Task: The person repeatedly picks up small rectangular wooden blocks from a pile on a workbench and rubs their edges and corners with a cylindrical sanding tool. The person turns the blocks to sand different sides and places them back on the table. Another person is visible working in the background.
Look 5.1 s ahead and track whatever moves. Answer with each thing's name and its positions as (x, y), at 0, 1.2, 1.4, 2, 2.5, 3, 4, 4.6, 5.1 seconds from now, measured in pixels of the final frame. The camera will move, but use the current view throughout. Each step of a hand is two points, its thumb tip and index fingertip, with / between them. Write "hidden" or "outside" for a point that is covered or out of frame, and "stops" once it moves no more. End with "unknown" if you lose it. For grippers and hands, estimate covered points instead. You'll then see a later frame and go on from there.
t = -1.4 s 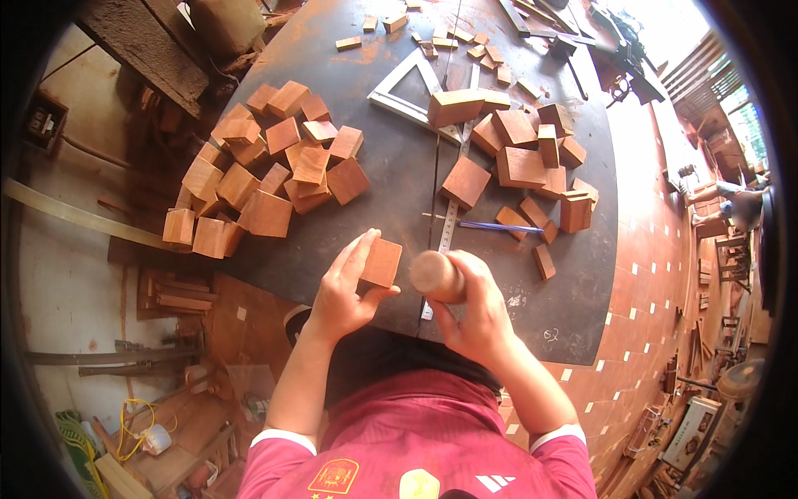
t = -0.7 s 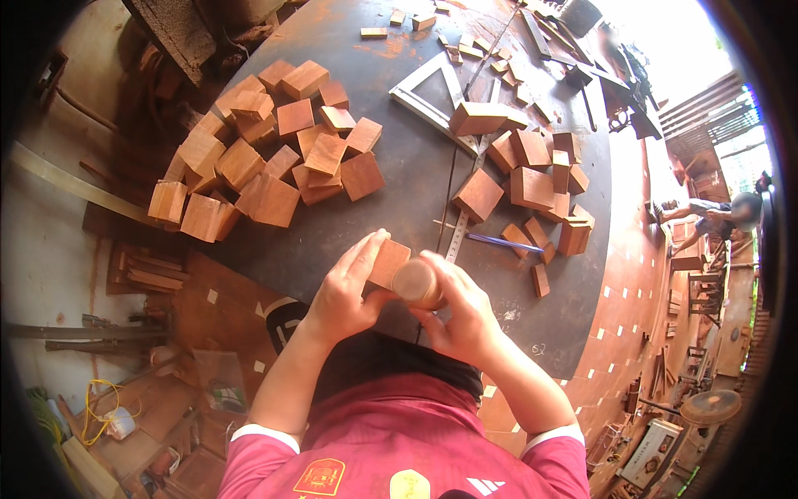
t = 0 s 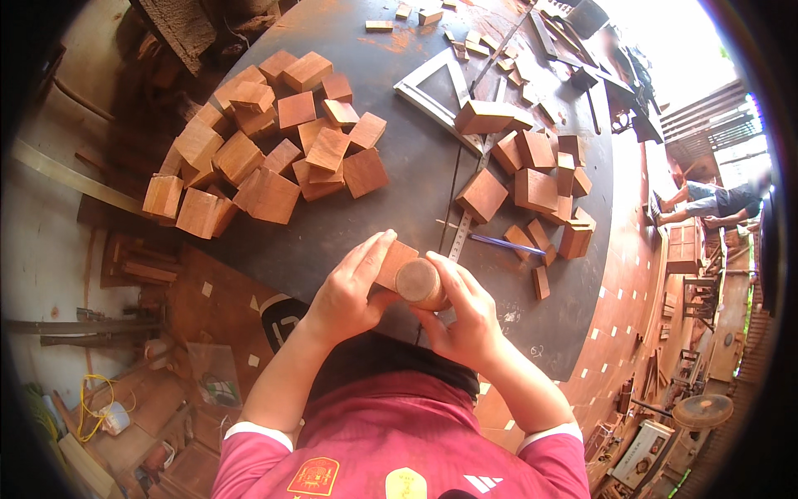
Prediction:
cylindrical sanding tool: (421, 283) (428, 280) (412, 296) (421, 278) (412, 278) (417, 270) (422, 260) (424, 256) (426, 248)
right hand: (418, 306)/(431, 254) (427, 297)/(441, 246) (423, 304)/(430, 257) (419, 304)/(430, 248) (419, 298)/(430, 246) (420, 293)/(432, 237) (426, 286)/(436, 236) (427, 286)/(432, 235) (422, 284)/(435, 230)

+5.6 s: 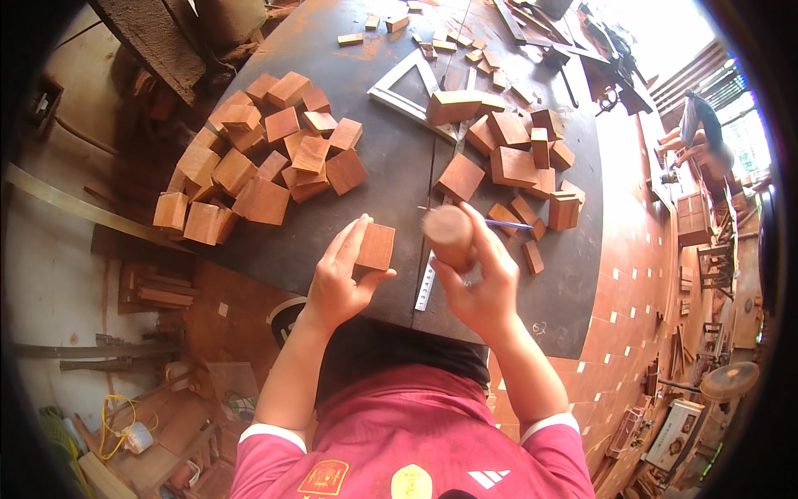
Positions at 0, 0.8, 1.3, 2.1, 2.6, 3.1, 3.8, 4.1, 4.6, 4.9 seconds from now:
small reddish wooden block: (375, 246) (308, 230) (319, 247) (319, 250) (342, 247) (357, 272) (375, 275) stops
cylindrical sanding tool: (450, 236) (521, 322) (519, 321) (509, 326) (509, 326) (500, 310) (399, 282) (395, 284) (398, 259) (384, 292)
left hand: (390, 271)/(363, 214) (332, 251)/(293, 201) (334, 266)/(299, 208) (339, 268)/(303, 217) (360, 287)/(332, 233) (374, 300)/(341, 236) (382, 289)/(370, 243) (389, 294)/(370, 243) (389, 293)/(370, 243) (383, 294)/(369, 245)
right hand: (436, 265)/(462, 207) (497, 333)/(539, 305) (499, 323)/(538, 304) (498, 327)/(533, 315) (498, 328)/(532, 316) (482, 324)/(518, 291) (412, 303)/(399, 257) (411, 304)/(392, 254) (407, 295)/(396, 244) (400, 307)/(389, 253)

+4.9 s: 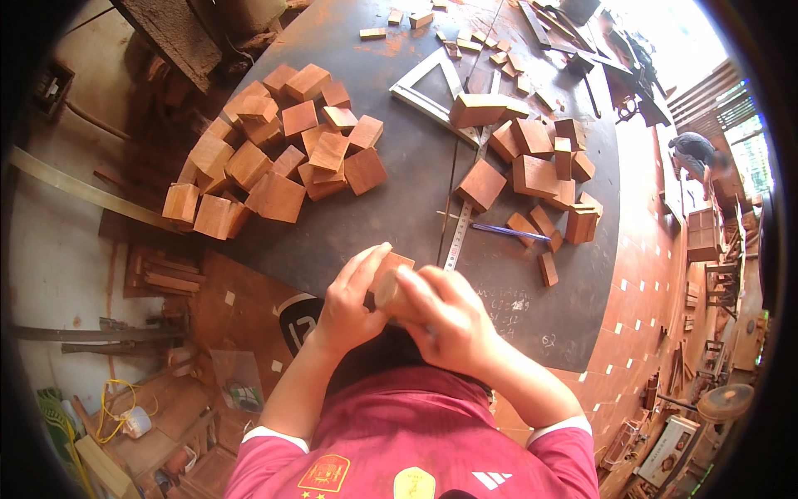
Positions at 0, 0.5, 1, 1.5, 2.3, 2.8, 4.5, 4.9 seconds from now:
cylindrical sanding tool: (398, 296) (514, 291) (512, 324) stops
right hand: (412, 311)/(407, 256) (492, 308)/(526, 274) (503, 335)/(530, 322) stops

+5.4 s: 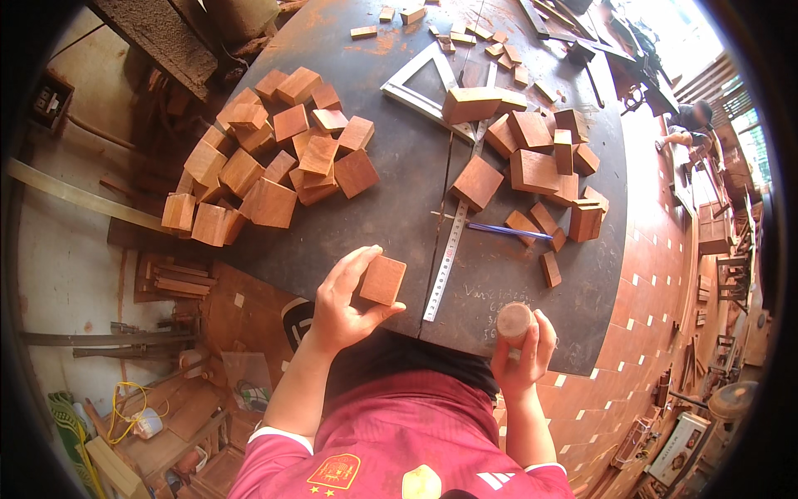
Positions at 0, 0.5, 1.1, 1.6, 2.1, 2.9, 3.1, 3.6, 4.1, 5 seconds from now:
cylindrical sanding tool: (514, 323) (514, 323) (514, 322) (514, 322) (514, 322) (403, 276) (401, 295) (406, 277) (405, 277) (400, 283)

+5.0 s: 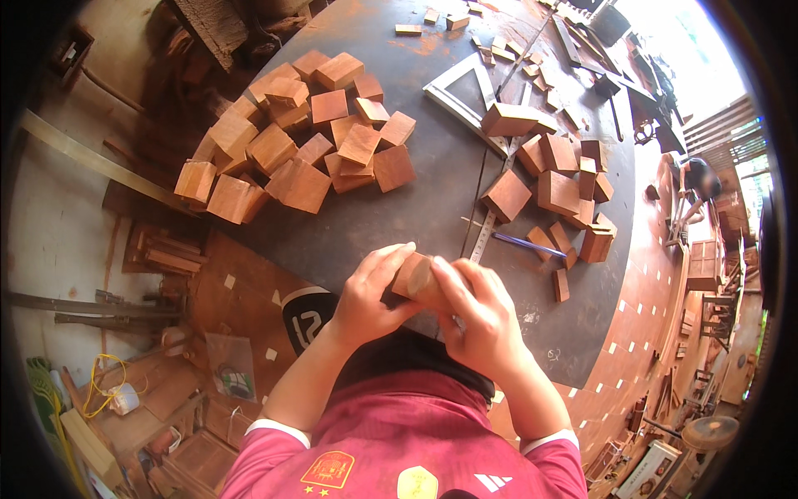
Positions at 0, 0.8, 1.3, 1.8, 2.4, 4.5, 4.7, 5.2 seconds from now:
cylindrical sanding tool: (429, 283) (440, 270) (474, 278) (456, 289) (458, 278) (460, 278) (445, 297) (447, 290)
right hand: (444, 309)/(435, 259) (442, 305)/(443, 258) (457, 305)/(492, 253) (443, 317)/(471, 266) (445, 314)/(464, 268) (447, 311)/(466, 262) (441, 320)/(461, 270) (444, 315)/(461, 266)

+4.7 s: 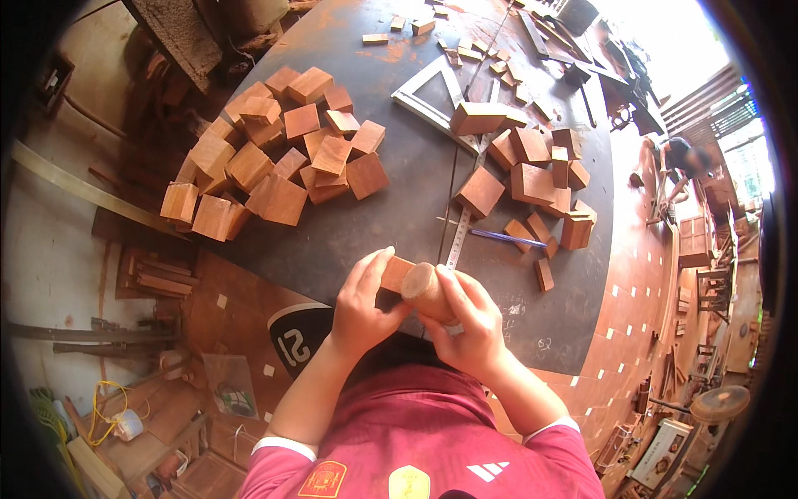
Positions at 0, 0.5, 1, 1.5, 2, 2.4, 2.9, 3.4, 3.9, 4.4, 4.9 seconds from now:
cylindrical sanding tool: (426, 291) (428, 284) (431, 273) (435, 276) (432, 286) (439, 263) (436, 272) (449, 268) (444, 275) (437, 280) (421, 299)
left hand: (412, 295)/(391, 248) (413, 292)/(390, 244) (412, 290)/(391, 243) (418, 293)/(390, 245) (414, 292)/(392, 245) (412, 288)/(390, 243) (413, 289)/(388, 245) (415, 289)/(387, 266) stops
right hand: (426, 315)/(438, 263) (428, 309)/(438, 259) (427, 299)/(439, 248) (432, 302)/(447, 254) (431, 308)/(444, 259) (432, 290)/(450, 242) (427, 296)/(448, 246) (438, 293)/(461, 246) (434, 299)/(453, 256) (428, 306)/(446, 259) (416, 321)/(430, 278)

